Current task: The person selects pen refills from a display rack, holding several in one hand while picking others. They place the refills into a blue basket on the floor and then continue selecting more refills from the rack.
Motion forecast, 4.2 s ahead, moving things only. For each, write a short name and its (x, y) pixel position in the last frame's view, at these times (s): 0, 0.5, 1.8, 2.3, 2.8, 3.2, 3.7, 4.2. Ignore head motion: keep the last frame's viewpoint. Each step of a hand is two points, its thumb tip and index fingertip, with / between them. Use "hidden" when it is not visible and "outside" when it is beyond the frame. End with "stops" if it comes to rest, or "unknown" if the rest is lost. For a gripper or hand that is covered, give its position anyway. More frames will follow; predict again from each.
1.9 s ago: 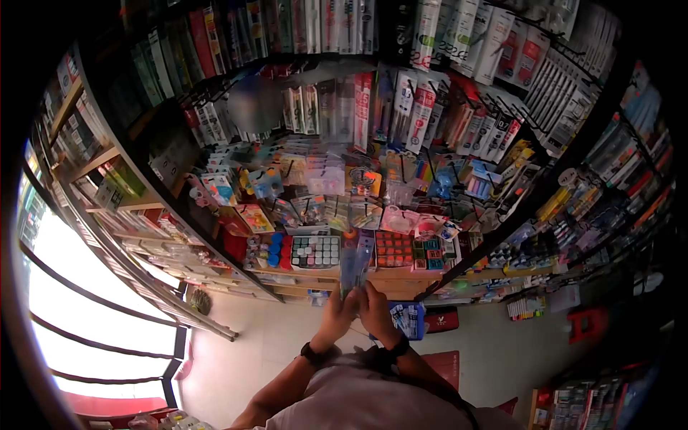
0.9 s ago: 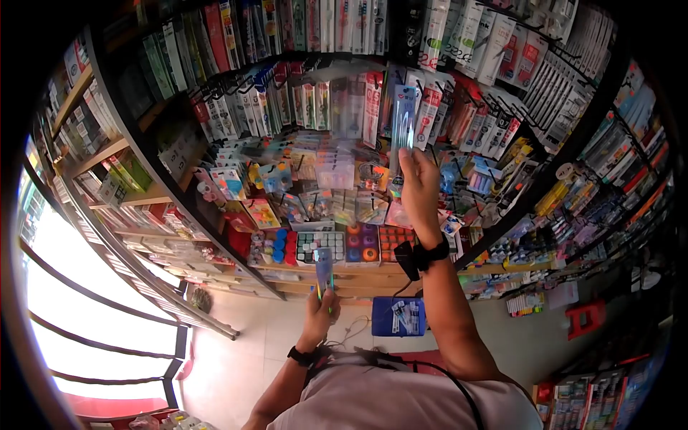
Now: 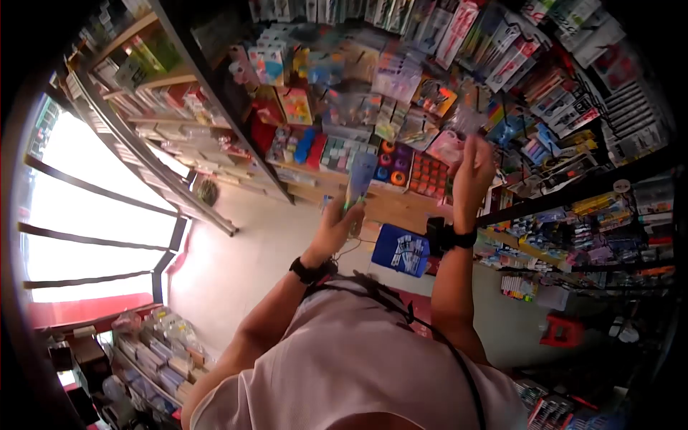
holographic blue refill pack: hidden (402, 195) (484, 49) (480, 43) (478, 38) stops
holographic blue refill pack: hidden hidden hidden hidden hidden (444, 244) (447, 215) (446, 117)
holographic blue refill pack: (358, 185) (379, 195) (362, 201) (363, 200) (398, 210) (427, 228) (408, 216) (350, 199)
left hand: (359, 202)/(360, 207) (384, 221)/(382, 212) (362, 215)/(363, 223) (365, 216)/(367, 220) (390, 223)/(393, 227) (425, 245)/(425, 245) (409, 234)/(407, 238) (364, 215)/(360, 222)
right hand: (461, 138)/(457, 139) (388, 200)/(392, 202) (492, 35)/(485, 54) (483, 53)/(474, 72) (405, 221)/(404, 226) (432, 243)/(422, 251) (441, 216)/(432, 216) (445, 137)/(428, 137)

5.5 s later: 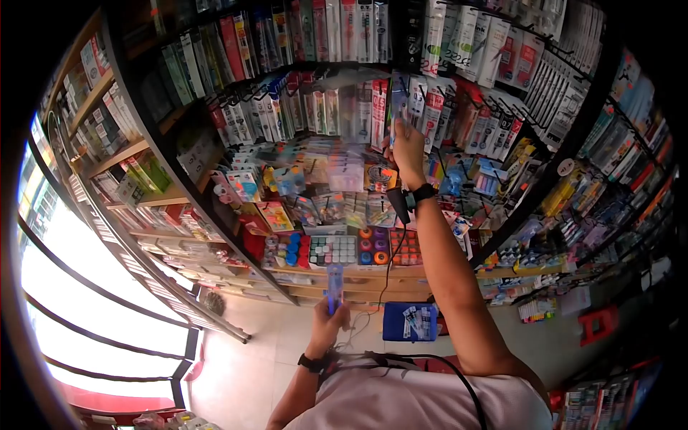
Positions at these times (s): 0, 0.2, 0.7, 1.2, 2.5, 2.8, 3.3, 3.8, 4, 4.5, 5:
holographic blue refill pack: (334, 290) (330, 288) (334, 272) (409, 127) (402, 134) (408, 134) (413, 135) (402, 128) (401, 132) (400, 136) (397, 126)
left hand: (345, 299)/(345, 310) (334, 294)/(341, 299) (339, 284)/(347, 280) (334, 292)/(342, 286) (339, 298)/(345, 294) (335, 299)/(341, 296) (325, 301)/(332, 299) (306, 308)/(312, 306) (294, 311)/(300, 308) (284, 310)/(291, 308) (290, 313)/(296, 311)
right hand: (399, 117)/(389, 130) (399, 145)/(394, 154) (343, 296)/(343, 299) (415, 154)/(400, 168) (400, 164)/(396, 167) (410, 154)/(396, 171) (416, 151)/(401, 166) (403, 129)/(390, 142) (404, 139)/(388, 152) (406, 143)/(390, 157) (409, 146)/(405, 154)

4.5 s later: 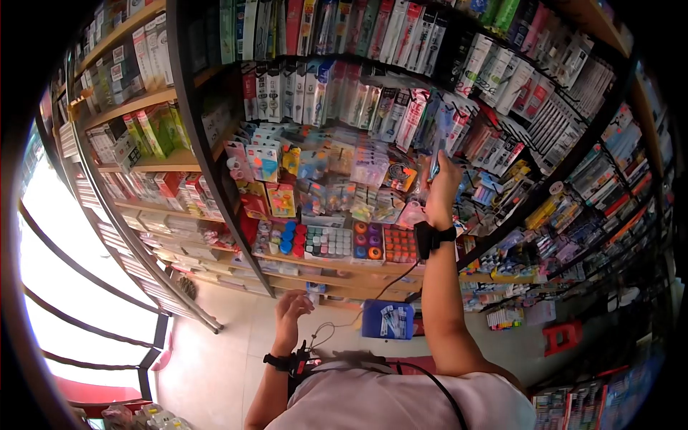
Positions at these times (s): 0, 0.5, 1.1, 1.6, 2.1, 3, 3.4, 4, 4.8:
bunch of white refill packs: (393, 320) (393, 320) (393, 320) (393, 320) (391, 316) (382, 316) (393, 315) (464, 315) (402, 309)
left hand: (300, 294)/(305, 292) (305, 297)/(310, 296) (373, 308)/(375, 309) (383, 328)/(381, 330) (377, 323)/(378, 322) (385, 322)/(385, 320) (396, 322)/(395, 321) (456, 316)/(457, 311) (409, 316)/(408, 310)
right hand: (445, 148)/(427, 157) (442, 151)/(433, 157) (445, 309)/(440, 315) (407, 333)/(407, 337) (394, 320)/(397, 322) (381, 323)/(384, 323) (395, 327)/(401, 319) (454, 322)/(451, 315) (408, 341)/(415, 328)

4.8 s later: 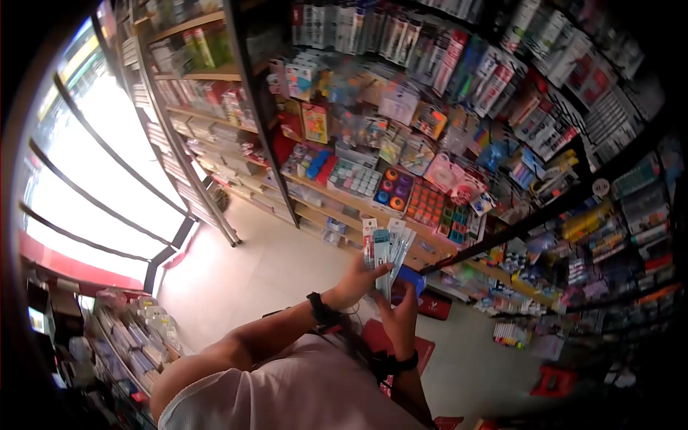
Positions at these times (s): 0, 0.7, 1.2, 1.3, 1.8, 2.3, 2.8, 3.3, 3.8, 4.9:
bunch of white refill packs: (385, 253) (275, 229) (207, 195) (197, 191) (204, 161) (259, 131) (265, 116) (263, 117) (262, 118) (292, 137)
slim white refill pack with U logo: hidden hidden (215, 194) (209, 189) (242, 119) (311, 25) (322, 30) (329, 25) hidden (319, 125)
left hand: (388, 262)/(391, 258) (278, 239)/(285, 236) (209, 200)/(216, 197) (200, 194)/(207, 191) (211, 164)/(214, 163) (264, 138)/(267, 135) (265, 124)/(272, 123) (263, 127)/(270, 121) (266, 127)/(269, 125) (290, 148)/(299, 141)
right hand: (377, 289)/(392, 280) (279, 257)/(286, 268) (213, 213)/(218, 222) (205, 205)/(210, 214) (235, 137)/(235, 147) (304, 41)/(300, 46) (311, 44)/(307, 48) (321, 37)/(317, 42) (321, 90)/(330, 93) (304, 144)/(308, 149)

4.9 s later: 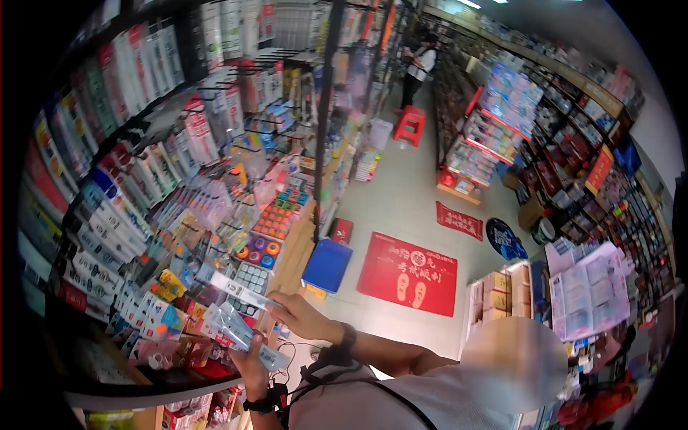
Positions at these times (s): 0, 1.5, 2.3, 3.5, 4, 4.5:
bunch of white refill packs: (241, 333) (218, 379) (218, 386) (218, 388) (226, 367) (238, 363)
slim white refill pack with U logo: (241, 291) (120, 253) (120, 255) (123, 261) hidden hidden
left hand: (257, 334)/(244, 326) (236, 372)/(228, 370) (235, 379)/(221, 375) (235, 381)/(228, 379) (245, 370)/(229, 362) (252, 366)/(242, 355)
right hand: (269, 305)/(269, 305) (172, 267)/(168, 277) (165, 265)/(163, 273) (146, 265)/(154, 268) (238, 381)/(238, 363) (245, 348)/(243, 344)

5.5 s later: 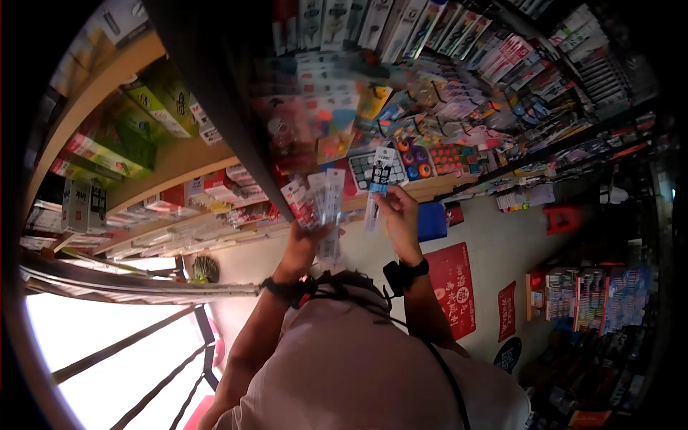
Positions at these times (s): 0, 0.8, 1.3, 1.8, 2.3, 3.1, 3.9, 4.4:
bunch of white refill packs: (320, 210) (307, 210) (317, 207) (328, 208) (365, 210) (452, 184) (440, 192) (432, 189)
refill pack with black and blue label: (378, 187) (456, 105) (498, 116) (507, 126) (529, 133) (536, 99) (525, 86) (516, 75)
left hand: (330, 225)/(331, 209) (321, 225)/(321, 207) (330, 224)/(330, 207) (341, 226)/(339, 204) (372, 230)/(374, 212) (458, 200)/(456, 182) (448, 206)/(447, 192) (441, 206)/(438, 192)
right hand: (377, 192)/(379, 192) (453, 108)/(452, 103) (496, 117)/(496, 112) (506, 126)/(505, 123) (529, 133)/(528, 129) (538, 104)/(533, 97) (529, 90)/(522, 79) (518, 77)/(514, 73)

